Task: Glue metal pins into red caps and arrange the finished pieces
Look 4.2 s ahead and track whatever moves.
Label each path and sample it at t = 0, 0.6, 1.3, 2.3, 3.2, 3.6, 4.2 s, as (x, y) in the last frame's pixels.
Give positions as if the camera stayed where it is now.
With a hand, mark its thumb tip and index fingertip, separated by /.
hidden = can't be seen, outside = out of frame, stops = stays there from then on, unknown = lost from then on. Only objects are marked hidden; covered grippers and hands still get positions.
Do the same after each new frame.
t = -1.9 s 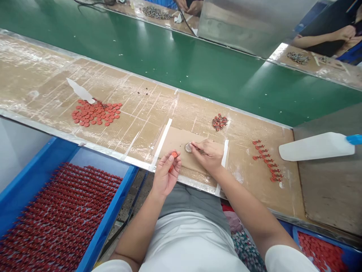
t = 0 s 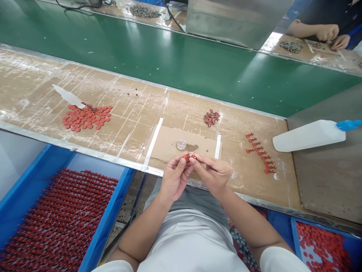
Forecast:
red round cap: (186, 157) (187, 157) (198, 158) (213, 162) (223, 164) (272, 179) (275, 178)
small metal pin: (192, 156) (191, 156) (202, 156) (218, 161) (231, 161) (280, 179) (281, 180)
small bunch of red caps: hidden hidden hidden (198, 170) (207, 170) (215, 176) (217, 176)
left hand: (184, 159)/(185, 156) (185, 160)/(186, 156) (196, 160)/(195, 158) (212, 167)/(209, 164) (221, 170)/(218, 164) (218, 164)/(222, 167) (216, 163)/(224, 167)
right hand: (192, 163)/(195, 156) (192, 163)/(193, 157) (201, 163)/(205, 157) (215, 167)/(221, 163) (229, 165)/(233, 161) (274, 182)/(283, 180) (280, 183)/(284, 181)

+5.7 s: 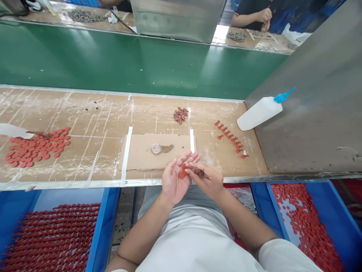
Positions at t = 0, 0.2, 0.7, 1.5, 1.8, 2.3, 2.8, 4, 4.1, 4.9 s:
red round cap: (184, 167) (184, 166) (183, 164) (182, 162) (171, 161) (159, 170) (152, 170) (145, 164) stops
small metal pin: hidden hidden hidden hidden hidden hidden (175, 100) (156, 143) (154, 144) (152, 147)
left hand: (177, 158)/(191, 152) (177, 158)/(190, 152) (186, 163)/(191, 154) (182, 163)/(182, 156) (170, 163)/(171, 158) (158, 171)/(157, 167) (150, 172)/(149, 168) (144, 168)/(143, 163) stops
right hand: (188, 174)/(188, 165) (189, 172)/(187, 162) (191, 173)/(188, 169) (187, 163)/(193, 157) (191, 123)/(192, 122) (178, 109)/(179, 107) (175, 104)/(174, 102) (159, 144)/(160, 139) (157, 147)/(156, 142) (156, 150)/(152, 146)

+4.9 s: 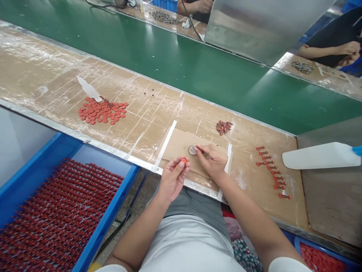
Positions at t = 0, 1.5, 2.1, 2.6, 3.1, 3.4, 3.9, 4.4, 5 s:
red round cap: (184, 160) (208, 166) (204, 165) (205, 166) (212, 167) (217, 168) stops
small metal pin: (196, 147) (217, 165) (212, 165) (213, 167) (221, 168) (224, 168) (227, 169) stops
left hand: (183, 163)/(183, 158) (202, 166)/(203, 162) (199, 166)/(199, 163) (201, 169)/(199, 165) (208, 169)/(205, 164) (210, 171)/(207, 169) (217, 175)/(213, 171) (216, 174)/(214, 168) (216, 174)/(212, 168)
right hand: (198, 151)/(197, 147) (212, 171)/(217, 165) (207, 171)/(211, 165) (208, 172)/(210, 167) (213, 174)/(219, 169) (214, 173)/(220, 169) (218, 173)/(223, 169) (220, 172)/(224, 167) (217, 172)/(222, 165)

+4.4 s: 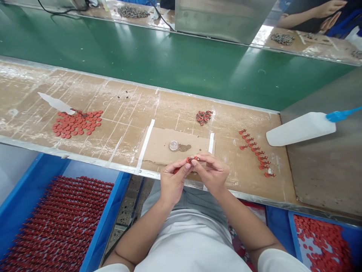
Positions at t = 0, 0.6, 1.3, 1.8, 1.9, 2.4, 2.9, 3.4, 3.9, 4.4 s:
red round cap: (188, 160) (188, 160) (188, 163) (190, 166) (190, 166) (224, 165) (250, 157) (247, 151) stops
small metal pin: (193, 159) (193, 157) (193, 160) (194, 162) (194, 163) (231, 164) (255, 158) (251, 151) stops
red round cap: hidden hidden hidden hidden hidden (180, 168) (186, 168) (185, 167) (194, 167) (197, 169)
small bunch of red caps: hidden hidden (176, 169) (178, 172) (178, 172) (179, 176) (183, 175) (183, 174) (190, 175) (190, 178)
left hand: (190, 166)/(187, 161) (189, 167)/(185, 161) (187, 166)/(185, 163) (190, 171)/(185, 168) (190, 172)/(186, 168) (178, 162)/(185, 161) (183, 164)/(188, 162) (181, 163)/(188, 160) (186, 158)/(200, 152) (191, 164)/(202, 161)
right hand: (194, 164)/(197, 158) (193, 163)/(197, 156) (193, 163)/(196, 155) (192, 169)/(194, 156) (193, 168)/(194, 157) (229, 168)/(235, 161) (251, 159)/(257, 155) (248, 154)/(253, 149) (213, 176)/(212, 165) (204, 177)/(203, 170)

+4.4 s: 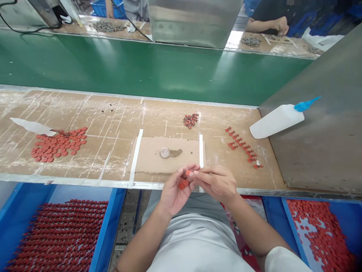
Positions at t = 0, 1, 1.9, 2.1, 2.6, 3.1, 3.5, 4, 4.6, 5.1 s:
red round cap: (188, 173) (180, 172) (177, 173) (177, 173) (176, 174) (169, 173) (168, 174) (167, 174) (166, 169) (169, 169)
small metal pin: hidden hidden hidden (197, 128) (195, 127) (172, 145) (162, 150) (161, 150) (175, 150) (175, 166)
left hand: (182, 169)/(192, 164) (178, 174)/(178, 168) (175, 175)/(175, 169) (175, 175)/(175, 169) (174, 176)/(175, 170) (167, 177)/(168, 169) (166, 177)/(167, 169) (165, 177)/(166, 170) (164, 172)/(165, 166) (168, 172)/(168, 166)
right hand: (196, 180)/(193, 174) (196, 136)/(197, 132) (199, 127)/(200, 126) (200, 126)/(200, 124) (197, 130)/(194, 127) (173, 147)/(174, 140) (166, 153)/(163, 149) (165, 154)/(162, 151) (177, 152)/(178, 148) (177, 173)/(179, 166)

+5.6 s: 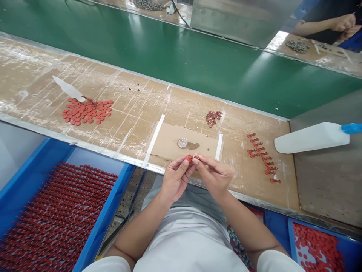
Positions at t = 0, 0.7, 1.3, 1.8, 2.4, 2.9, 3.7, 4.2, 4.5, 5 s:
red round cap: (188, 159) (188, 159) (206, 160) (223, 163) (222, 163) (219, 161) (259, 167) (259, 161) (262, 161) (262, 161)
small metal pin: (195, 156) (194, 158) (213, 161) (230, 166) (229, 163) (226, 160) (265, 168) (264, 162) (266, 160) (266, 160)
left hand: (187, 161)/(188, 155) (188, 162)/(188, 157) (203, 164)/(203, 158) (217, 167)/(216, 165) (218, 167)/(216, 164) (216, 165)/(213, 163) (202, 156)/(211, 161) (201, 158)/(210, 160) (202, 156)/(214, 158) (202, 156)/(218, 155)
right hand: (195, 164)/(199, 157) (193, 165)/(196, 158) (208, 167)/(214, 163) (222, 169)/(231, 167) (221, 168)/(228, 163) (219, 166)/(223, 160) (259, 170)/(265, 166) (259, 163)/(264, 160) (259, 167)/(266, 164) (209, 180)/(211, 171)

